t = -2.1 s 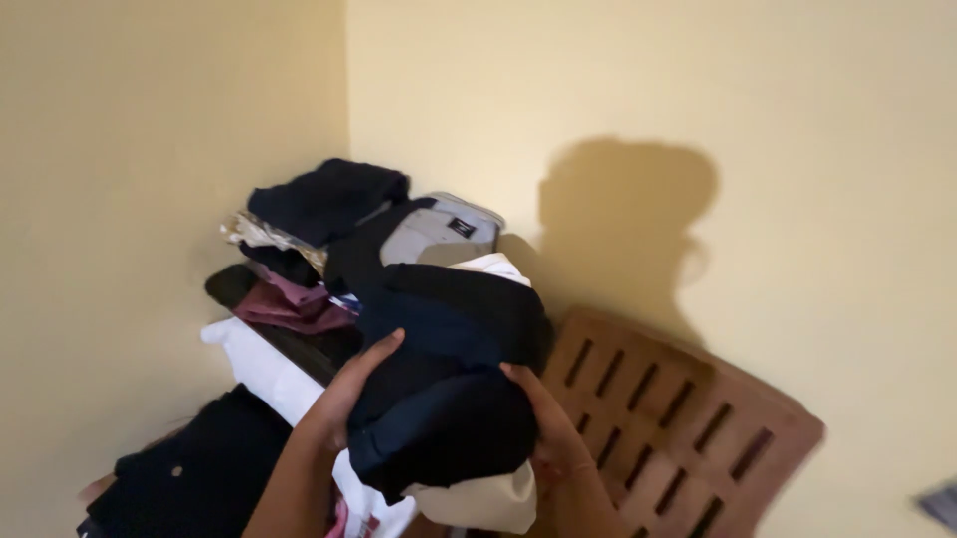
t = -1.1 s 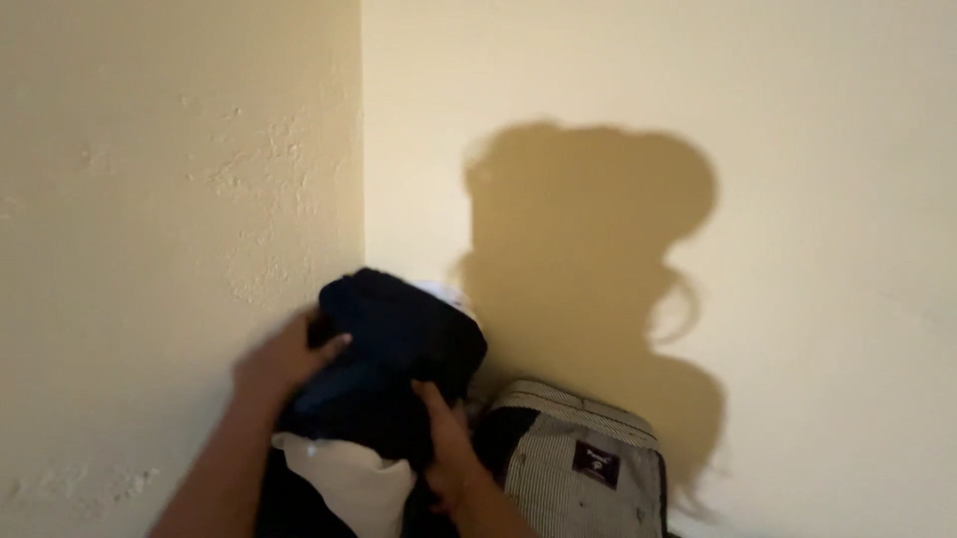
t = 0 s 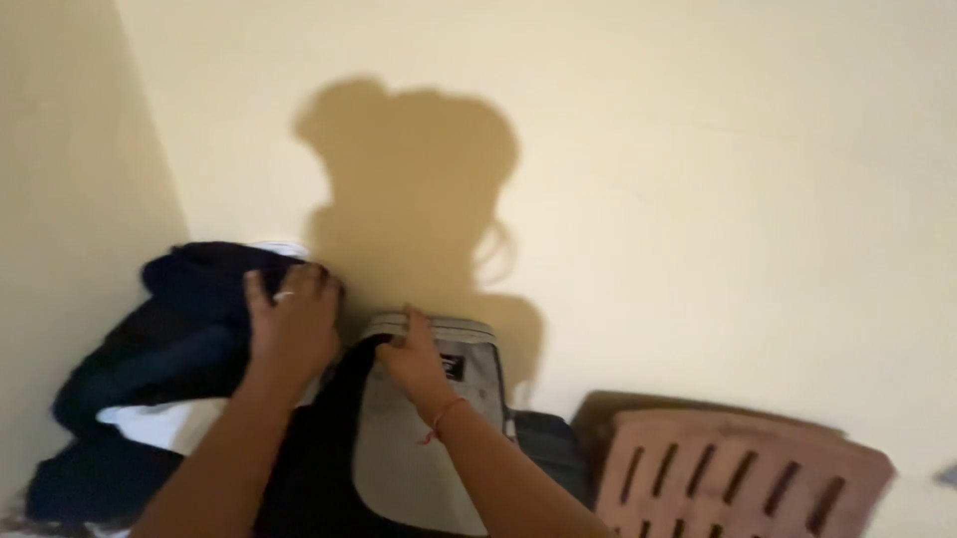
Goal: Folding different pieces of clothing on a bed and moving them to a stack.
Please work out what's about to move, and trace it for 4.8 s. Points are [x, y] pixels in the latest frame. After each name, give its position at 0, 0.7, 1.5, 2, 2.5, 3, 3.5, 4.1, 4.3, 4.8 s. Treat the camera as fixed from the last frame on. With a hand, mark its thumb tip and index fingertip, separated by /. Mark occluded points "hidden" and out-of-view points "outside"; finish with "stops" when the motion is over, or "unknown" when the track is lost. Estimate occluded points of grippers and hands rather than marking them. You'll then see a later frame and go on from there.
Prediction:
left hand: [327, 327]/[328, 277] [806, 500]/[843, 462] unknown
right hand: [380, 347]/[402, 307] [828, 527]/[829, 443] unknown

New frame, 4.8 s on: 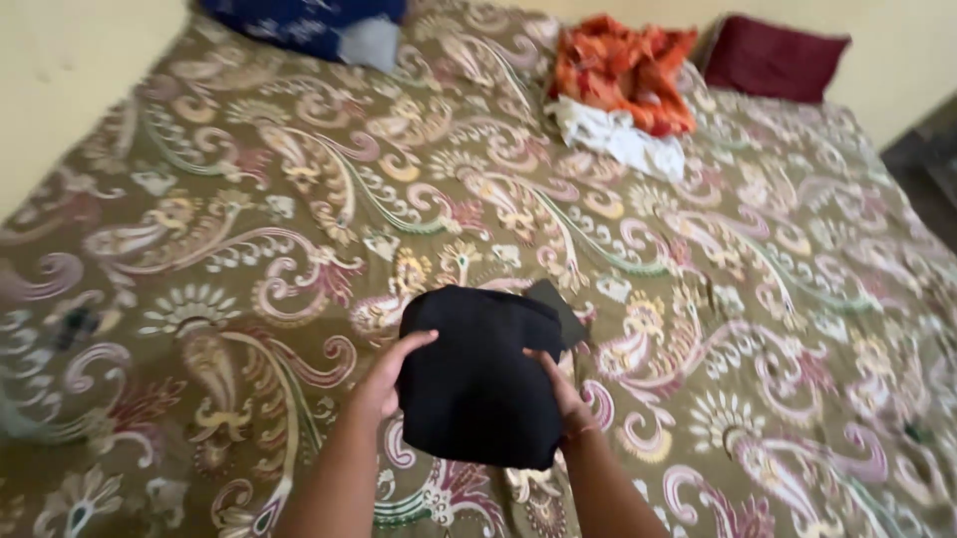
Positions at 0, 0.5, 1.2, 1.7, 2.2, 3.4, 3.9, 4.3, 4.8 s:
folded black garment: [478, 377] [246, 413] outside hidden hidden hidden hidden hidden hidden
left hand: [432, 336]/[443, 338] [144, 380]/[213, 367] outside unknown
right hand: [543, 355]/[518, 352] [341, 327]/[326, 336] outside unknown

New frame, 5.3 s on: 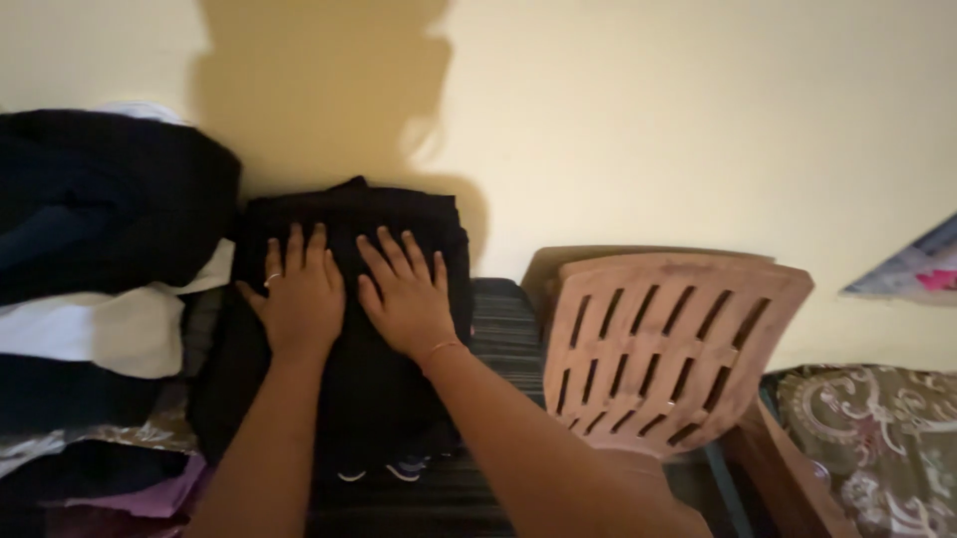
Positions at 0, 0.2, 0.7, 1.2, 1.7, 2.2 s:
left hand: [330, 258]/[317, 227] [321, 264]/[303, 229] [518, 329]/[539, 271] [723, 371]/[755, 336] outside outside
right hand: [364, 280]/[366, 238] [367, 297]/[361, 252] [533, 316]/[537, 255] [736, 388]/[758, 319] outside outside

